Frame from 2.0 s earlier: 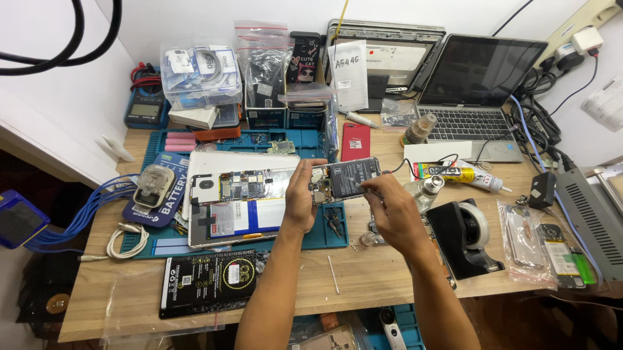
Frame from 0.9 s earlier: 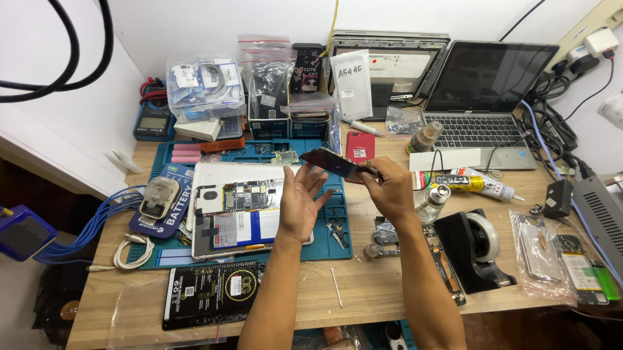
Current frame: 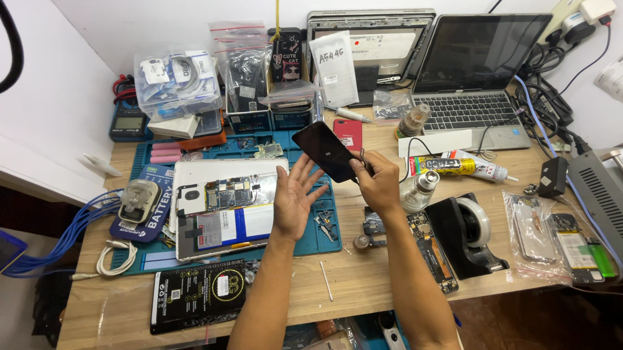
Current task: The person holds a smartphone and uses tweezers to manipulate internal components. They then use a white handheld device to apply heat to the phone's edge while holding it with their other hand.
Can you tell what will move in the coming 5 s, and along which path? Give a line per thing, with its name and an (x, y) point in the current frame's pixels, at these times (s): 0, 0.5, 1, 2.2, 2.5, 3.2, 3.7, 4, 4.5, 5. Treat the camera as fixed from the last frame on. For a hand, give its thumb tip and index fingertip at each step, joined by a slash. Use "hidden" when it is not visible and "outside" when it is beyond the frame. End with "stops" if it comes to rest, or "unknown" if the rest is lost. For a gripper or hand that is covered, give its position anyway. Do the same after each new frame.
black smartphone with open back: (326, 152) (324, 152) (317, 155) (314, 158) (318, 156) (318, 155) (317, 155) (319, 155) (326, 155) (315, 162)
metal tweezers: (363, 160) (361, 164) (353, 172) (350, 177) (354, 175) (354, 173) (353, 173) (355, 172) (360, 166) (354, 172)
left hand: (277, 167)/(306, 151) (277, 167)/(306, 151) (275, 167)/(299, 150) (277, 167)/(298, 151) (279, 167)/(301, 153) (279, 168)/(300, 155) (278, 168)/(301, 154) (279, 169)/(301, 154) (281, 170)/(305, 154) (307, 172)/(300, 165)
right hand: (353, 159)/(347, 153) (350, 159)/(346, 152) (343, 165)/(339, 157) (339, 168)/(336, 160) (343, 166)/(341, 157) (343, 165)/(341, 157) (342, 166)/(340, 158) (345, 164)/(342, 157) (349, 163)/(345, 156) (342, 169)/(336, 161)

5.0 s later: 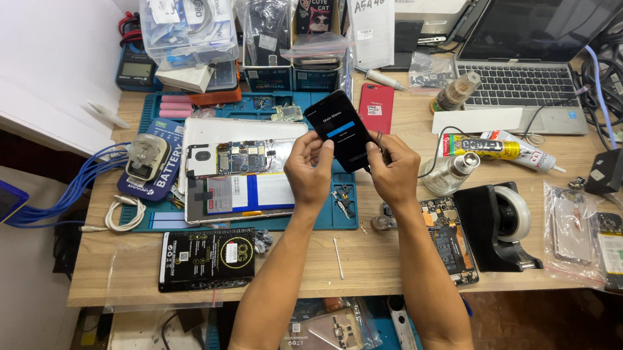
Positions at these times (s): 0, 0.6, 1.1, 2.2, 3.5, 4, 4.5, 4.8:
black smartphone with open back: (340, 131) (333, 134) (334, 135) (332, 137) (351, 135) stops
metal tweezers: (383, 147) (376, 151) (376, 151) (374, 153) (387, 147) (392, 134) (400, 132) (400, 132)
left hand: (330, 142)/(322, 133) (311, 139)/(317, 143) (319, 142)/(317, 140) (320, 144)/(315, 141) (346, 151)/(332, 118) (342, 149)/(335, 113) stops
right hand: (369, 142)/(364, 132) (364, 146)/(361, 135) (364, 144)/(362, 135) (360, 146)/(359, 137) (376, 140)/(369, 135) (379, 136)/(374, 125) (384, 139)/(384, 126) (383, 141)/(382, 128)

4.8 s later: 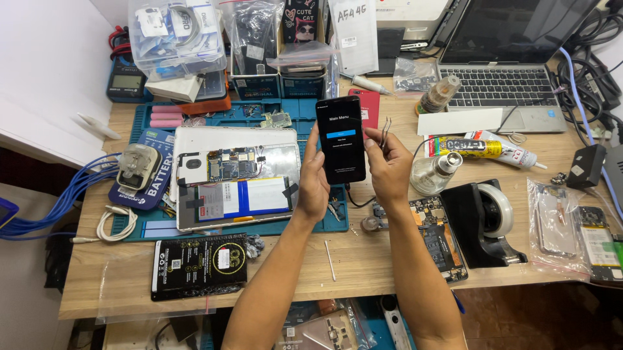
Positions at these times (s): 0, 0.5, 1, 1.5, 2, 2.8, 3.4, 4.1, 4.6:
black smartphone with open back: (341, 139) (340, 141) (341, 141) (340, 141) (341, 141) (332, 145) (335, 149) (348, 154) (348, 155)
metal tweezers: (385, 134) (385, 135) (384, 135) (384, 136) (384, 136) (378, 140) (376, 147) (385, 149) (384, 147)
left hand: (324, 151)/(318, 115) (317, 153)/(314, 121) (318, 154)/(314, 120) (318, 154)/(316, 120) (317, 154)/(315, 121) (355, 166)/(312, 123) (357, 167)/(322, 127) (368, 179)/(337, 127) (368, 178)/(338, 128)
right hand: (369, 143)/(368, 132) (370, 143)/(366, 133) (369, 143)/(369, 130) (365, 142)/(370, 125) (364, 143)/(371, 125) (362, 148)/(360, 132) (360, 150)/(355, 139) (367, 147)/(362, 143) (365, 148)/(361, 143)

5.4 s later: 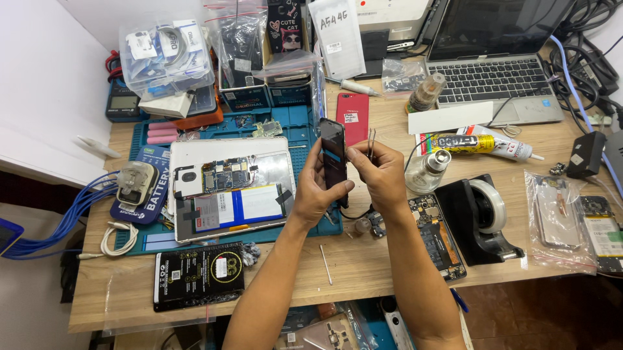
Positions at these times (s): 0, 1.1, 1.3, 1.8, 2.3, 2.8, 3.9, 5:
left hand: (355, 183)/(323, 134) (356, 184)/(325, 134) (354, 184)/(325, 134) (355, 183)/(325, 134) (355, 184)/(327, 135) (344, 177)/(325, 137) (347, 181)/(323, 138) (351, 182)/(326, 138)
right hand: (351, 150)/(348, 152) (352, 151)/(350, 151) (353, 152)/(349, 150) (352, 151)/(349, 151) (354, 151)/(351, 151) (346, 152)/(343, 144) (344, 154)/(337, 143) (347, 154)/(342, 139)

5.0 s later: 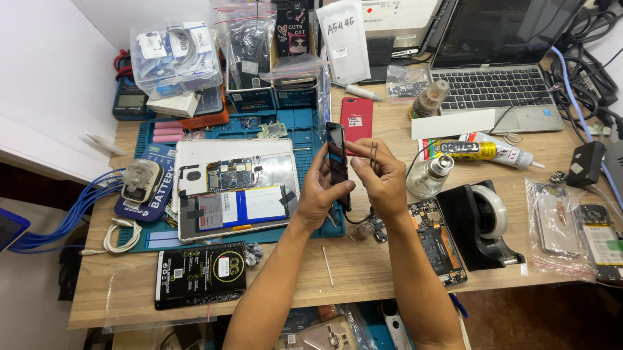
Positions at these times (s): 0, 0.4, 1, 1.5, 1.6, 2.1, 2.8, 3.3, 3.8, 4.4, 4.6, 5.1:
metal tweezers: (374, 156) (376, 152) (380, 151) (363, 159) (362, 159) (363, 159) (365, 158) (364, 158) (366, 157) (369, 152) (369, 151) (395, 143)
left hand: (355, 185)/(331, 141) (356, 185)/(330, 141) (351, 181)/(327, 140) stops
right hand: (353, 157)/(348, 142) (355, 156)/(350, 141) (360, 154)/(356, 141) (346, 160)/(339, 153) (346, 160)/(338, 152) (345, 159)/(338, 150) (348, 158)/(342, 150) (346, 158)/(343, 150) (349, 158)/(348, 154) (351, 156)/(349, 154) (352, 156)/(350, 154) (389, 139)/(393, 128)

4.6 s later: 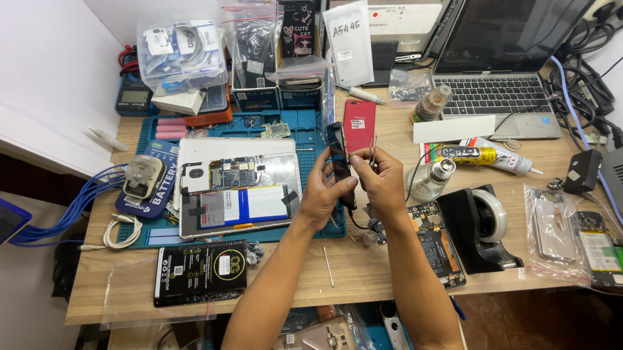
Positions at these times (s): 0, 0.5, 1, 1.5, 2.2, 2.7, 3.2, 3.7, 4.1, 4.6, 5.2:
black smartphone with open back: (340, 162) (339, 164) (332, 160) (326, 161) (332, 162) (330, 162) (319, 157) (312, 160) (307, 158) (295, 151) (299, 152)
metal tweezers: (373, 153) (400, 145) (398, 194) (361, 269) (349, 258) (354, 262) (361, 268) stops
black charging cable: (411, 181) (411, 181) (411, 181) (411, 181) (411, 181) (411, 181) (411, 181) (402, 207) (400, 203) (404, 197) (417, 188)
left hand: (357, 179)/(338, 144) (353, 178)/(335, 147) (347, 172)/(328, 147) (343, 172)/(321, 145) (349, 179)/(327, 143) (344, 176)/(326, 144) (332, 167)/(316, 144) (324, 164)/(304, 145) (321, 163)/(301, 145) (308, 157)/(287, 140) (312, 158)/(294, 142)
right hand: (356, 157)/(354, 155) (394, 142)/(398, 130) (399, 213)/(398, 188) (368, 275)/(367, 269) (359, 268)/(355, 258) (358, 272)/(358, 256) (361, 225)/(367, 216) (338, 198)/(342, 196) (337, 197)/(341, 199) (340, 193)/(344, 194) (355, 180)/(357, 167)

